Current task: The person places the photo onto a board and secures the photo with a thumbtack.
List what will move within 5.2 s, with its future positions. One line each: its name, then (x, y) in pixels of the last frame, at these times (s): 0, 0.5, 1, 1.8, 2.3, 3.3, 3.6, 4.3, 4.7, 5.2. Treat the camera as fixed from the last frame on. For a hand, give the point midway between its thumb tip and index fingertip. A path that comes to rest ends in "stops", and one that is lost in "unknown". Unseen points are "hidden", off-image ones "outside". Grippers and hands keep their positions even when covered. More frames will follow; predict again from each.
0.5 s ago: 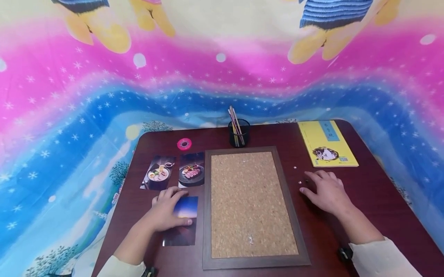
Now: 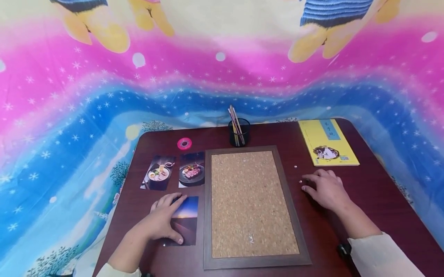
sunset road photo: (180, 220) (181, 218) (181, 216) (181, 214) (184, 209) (200, 193) (208, 190) (221, 184) (225, 181) (227, 178)
white thumbtack: (300, 182) (300, 181) (300, 181) (303, 180) (301, 179) (293, 180) (290, 180) (284, 177) (280, 177) (273, 173)
left hand: (187, 218) (185, 217) (185, 214) (185, 211) (186, 206) (203, 190) (211, 186) (225, 180) (229, 179) (232, 174)
right hand: (307, 184) (305, 184) (304, 183) (307, 183) (305, 182) (296, 182) (293, 181) (288, 179) (282, 180) (275, 176)

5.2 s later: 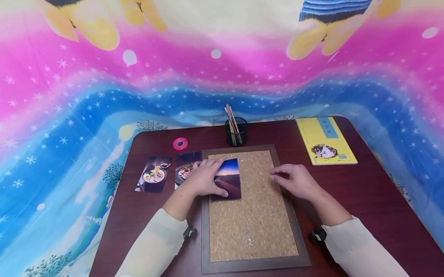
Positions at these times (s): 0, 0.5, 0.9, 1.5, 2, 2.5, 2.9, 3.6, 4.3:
white thumbtack: (271, 174) (265, 172) (263, 176) (259, 170) (253, 170) (249, 170) (243, 165) (232, 160) (225, 160)
left hand: (229, 175) (229, 173) (229, 175) (228, 179) (229, 179) (228, 178) (226, 177) (224, 174) (222, 165)
right hand: (273, 176) (268, 175) (266, 178) (261, 172) (255, 171) (251, 171) (246, 166) (234, 164) (227, 163)

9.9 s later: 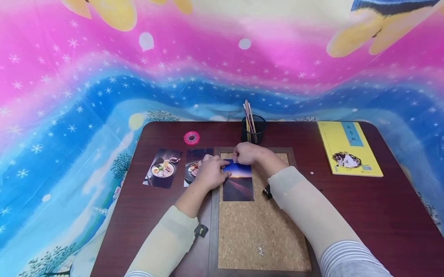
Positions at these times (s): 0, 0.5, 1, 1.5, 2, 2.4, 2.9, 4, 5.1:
left hand: (233, 168) (233, 168) (233, 168) (233, 168) (233, 168) (233, 169) (233, 170) (220, 169) (202, 175)
right hand: (237, 161) (237, 160) (237, 160) (237, 160) (239, 160) (243, 163) (253, 167) (277, 173) (315, 184)

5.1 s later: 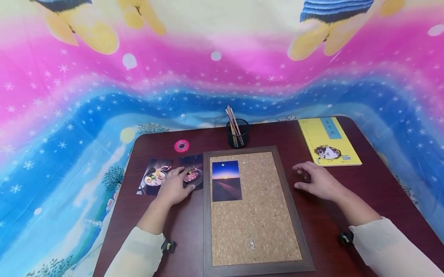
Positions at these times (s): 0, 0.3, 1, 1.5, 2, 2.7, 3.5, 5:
steak dish photo: (190, 173) (190, 173) (190, 174) (190, 175) (190, 177) (190, 179) (189, 181) (223, 172)
right hand: (297, 177) (304, 179) (311, 182) (310, 184) (311, 183) (311, 184) (312, 186) (303, 175)

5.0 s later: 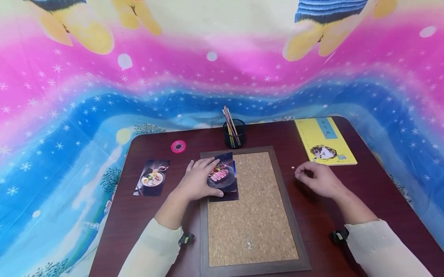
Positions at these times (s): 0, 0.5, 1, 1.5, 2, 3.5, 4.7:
steak dish photo: (220, 172) (235, 175) (241, 176) (247, 177) (253, 179) hidden hidden
dark thumbtack: (296, 174) (291, 172) (286, 171) (281, 169) (272, 165) (252, 160) (251, 160)
left hand: (223, 177) (240, 179) unknown
right hand: (299, 175) (294, 173) (291, 172) (285, 171) (274, 167) (255, 162) (253, 160)

